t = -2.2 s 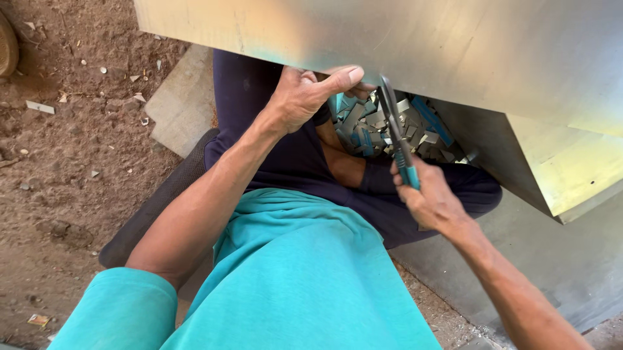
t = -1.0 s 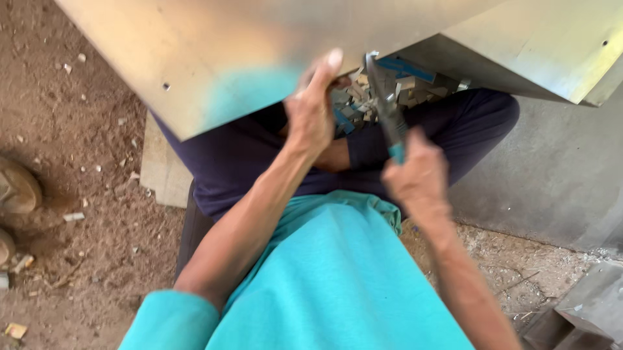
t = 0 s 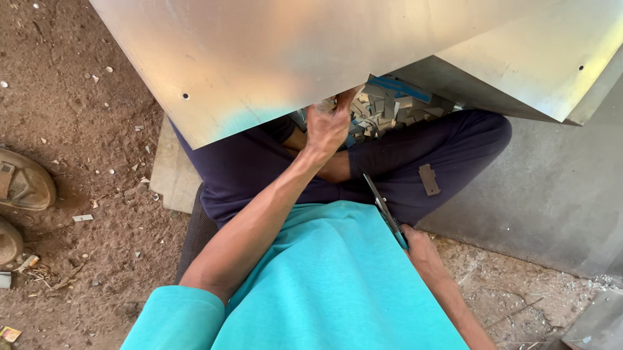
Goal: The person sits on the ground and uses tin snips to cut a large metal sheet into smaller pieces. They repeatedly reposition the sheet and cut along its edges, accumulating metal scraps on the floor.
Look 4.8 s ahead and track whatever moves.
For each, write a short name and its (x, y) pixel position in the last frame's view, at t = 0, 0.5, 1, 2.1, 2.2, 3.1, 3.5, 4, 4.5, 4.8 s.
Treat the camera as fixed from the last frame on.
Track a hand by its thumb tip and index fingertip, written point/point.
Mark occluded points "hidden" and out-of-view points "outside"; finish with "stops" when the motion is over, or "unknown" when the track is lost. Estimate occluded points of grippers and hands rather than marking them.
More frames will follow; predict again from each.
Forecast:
large metal sheet: (282, 53) (270, 56) (239, 98) (326, 50) (337, 47) (335, 28) (360, 29) (302, 23) (357, 13) (368, 23)
tin snips with teal handles: (386, 212) (380, 226) (380, 226) (380, 226) (380, 226) (380, 226) (380, 226) (380, 226) (396, 219) (437, 202)
small dark notched metal gauge: (428, 180) (428, 180) (428, 180) (435, 95) (427, 97) (450, 96) (431, 128) (413, 158) (400, 181) (400, 181)
left hand: (356, 86)/(351, 78) (143, 79)/(68, 64) (126, 215)/(117, 235) (361, 109)/(359, 119) (362, 112)/(356, 125) (363, 121)/(361, 122) (365, 123)/(360, 110) (328, 102)/(325, 96) (423, 111)/(417, 117) (448, 122)/(441, 128)
right hand: (388, 239)/(403, 242) (431, 162)/(423, 156) (330, 167)/(324, 174) (437, 109)/(445, 102) (437, 112)/(427, 104) (456, 109)/(465, 98) (429, 153)/(413, 139) (401, 212)/(401, 200) (376, 241)/(382, 239) (393, 241)/(386, 226)

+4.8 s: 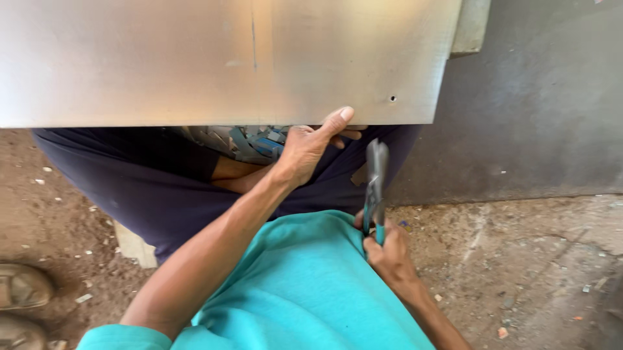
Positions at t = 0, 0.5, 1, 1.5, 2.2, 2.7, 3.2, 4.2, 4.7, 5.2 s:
large metal sheet: (229, 60) (249, 68) (235, 75) (123, 90) (140, 89) (125, 85) (111, 80) (91, 96) (56, 142) (108, 116)
tin snips with teal handles: (376, 192) (380, 157) (338, 198) (223, 231) (161, 209) (107, 210) (106, 201) (187, 223) (90, 253) (101, 218)
rectangular metal offcut: hidden hidden hidden hidden hidden (157, 175) (146, 186) hidden hidden hidden
left hand: (347, 112)/(355, 116) (351, 112)/(361, 112) (324, 129)/(327, 123) (128, 183)/(132, 174) (163, 183)/(174, 180) (161, 183)/(175, 186) (150, 195)/(155, 197) (121, 187)/(141, 193) (70, 241)/(72, 217) (86, 202)/(109, 213)
right hand: (373, 239)/(363, 225) (367, 223)/(355, 209) (356, 239)/(348, 235) (320, 234)/(306, 219) (282, 205)/(279, 205) (256, 203)/(253, 198) (251, 187)/(254, 186) (305, 190)/(290, 186) (239, 204)/(225, 198) (238, 179)/(238, 174)

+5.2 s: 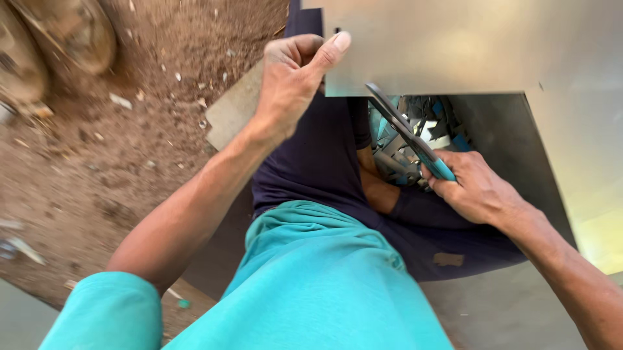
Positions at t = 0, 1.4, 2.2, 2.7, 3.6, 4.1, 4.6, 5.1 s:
large metal sheet: (462, 47) (532, 127) (498, 103) (492, 90) outside outside outside outside
tin snips with teal handles: (413, 136) (454, 234) (439, 185) (434, 193) (419, 213) (407, 250) stops
left hand: (338, 60)/(325, 82) (520, 222)/(516, 219) (449, 153)/(446, 144) (467, 152)/(457, 137) (473, 209)/(465, 195) outside (570, 202)/(532, 200) (516, 205)/(493, 201)
right hand: (438, 186)/(433, 179) (434, 254)/(430, 245) (448, 229)/(442, 216) (441, 243)/(437, 237) (410, 214)/(406, 204) (495, 229)/(500, 218) (474, 300)/(476, 293) (528, 320)/(518, 310)

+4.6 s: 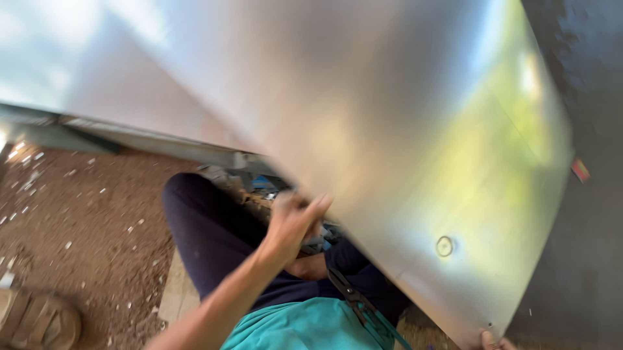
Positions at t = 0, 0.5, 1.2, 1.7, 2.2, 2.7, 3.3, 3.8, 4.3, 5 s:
large metal sheet: (389, 126) (347, 164) (353, 180) (356, 183) (361, 190) (357, 192) (354, 193) (341, 200) (295, 216) (294, 226)
tin snips with teal handles: (365, 311) (365, 311) (365, 311) (365, 311) (365, 311) (365, 311) (365, 311) (372, 325) (350, 285) (362, 273)
small dark notched metal gauge: (403, 271) (403, 271) (471, 265) (489, 278) (509, 293) (473, 272) (451, 296) (410, 283) (370, 272) (370, 272)
left hand: (326, 201)/(320, 216) (320, 225)/(318, 234) (398, 226)/(435, 222) (402, 238)/(445, 220) (401, 237)/(442, 227) (402, 236)/(439, 226) (404, 250)/(437, 235) (364, 241)/(362, 234) (295, 276)/(297, 267) (270, 254)/(279, 252)
right hand: (480, 309)/(483, 302) (503, 280)/(498, 280) (471, 272)/(478, 265) (422, 232)/(432, 229) (501, 295)/(495, 287) (474, 278)/(479, 274) (445, 278)/(448, 273) outside/(394, 349) (384, 331)/(367, 317) (404, 309)/(402, 309)

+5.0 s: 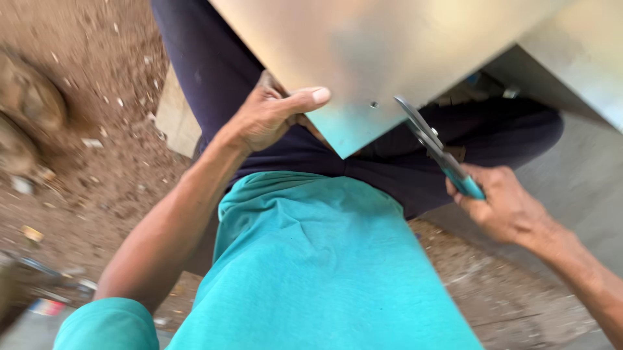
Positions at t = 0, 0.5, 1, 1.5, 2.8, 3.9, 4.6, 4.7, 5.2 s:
large metal sheet: (380, 53) (468, 46) (465, 50) (448, 40) outside (550, 30) (411, 55) (414, 53) (409, 47)
tin snips with teal handles: (438, 151) (458, 183) (455, 172) (464, 172) (484, 212) (527, 182) (433, 186) (422, 168) (402, 152)
left hand: (325, 94)/(333, 86) (509, 118)/(506, 127) (511, 115)/(505, 112) (472, 131)/(468, 139) (478, 191)/(518, 193) (584, 145)/(568, 131) (376, 125)/(374, 98) (374, 130)/(373, 92) (365, 124)/(362, 81)
right hand: (462, 200)/(455, 194) (412, 225)/(403, 200) (403, 203)/(399, 191) (411, 201)/(407, 185) (429, 222)/(429, 216) (452, 202)/(449, 183) (439, 236)/(429, 213) (437, 218)/(425, 194) (432, 202)/(419, 187)

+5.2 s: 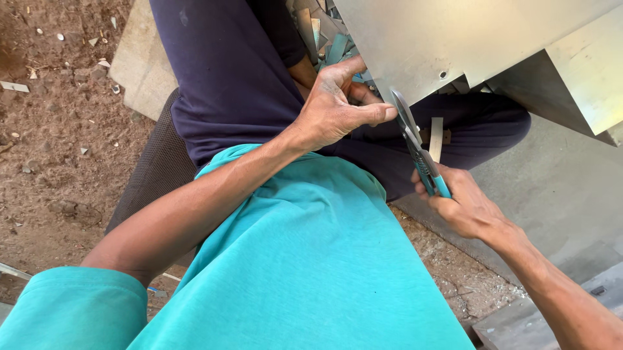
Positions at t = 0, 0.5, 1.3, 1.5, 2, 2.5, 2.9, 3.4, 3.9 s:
large metal sheet: (458, 41) (465, 40) outside outside outside outside (461, 38) (516, 78) (458, 5)
tin snips with teal handles: (418, 148) (422, 144) (447, 166) (455, 168) (442, 177) (413, 207) (411, 173) (421, 132) (439, 146)
narrow shiny metal strip: (436, 139) (436, 139) (436, 139) (436, 139) (436, 139) (435, 118) (410, 91) (410, 91) hidden
left hand: (391, 113)/(394, 68) (382, 120)/(398, 90) (511, 127)/(512, 118) (514, 130)/(514, 119) (485, 132)/(484, 117) (417, 143)/(440, 91) (454, 52)/(452, 44) (455, 45)/(451, 47) (508, 89)/(500, 83)
right hand: (432, 202)/(419, 186) (439, 189)/(436, 187) (397, 201)/(396, 179) (409, 203)/(408, 185) (399, 214)/(393, 201) (383, 229)/(377, 221) (390, 221)/(384, 198) (405, 193)/(396, 172) (380, 188)/(382, 160)

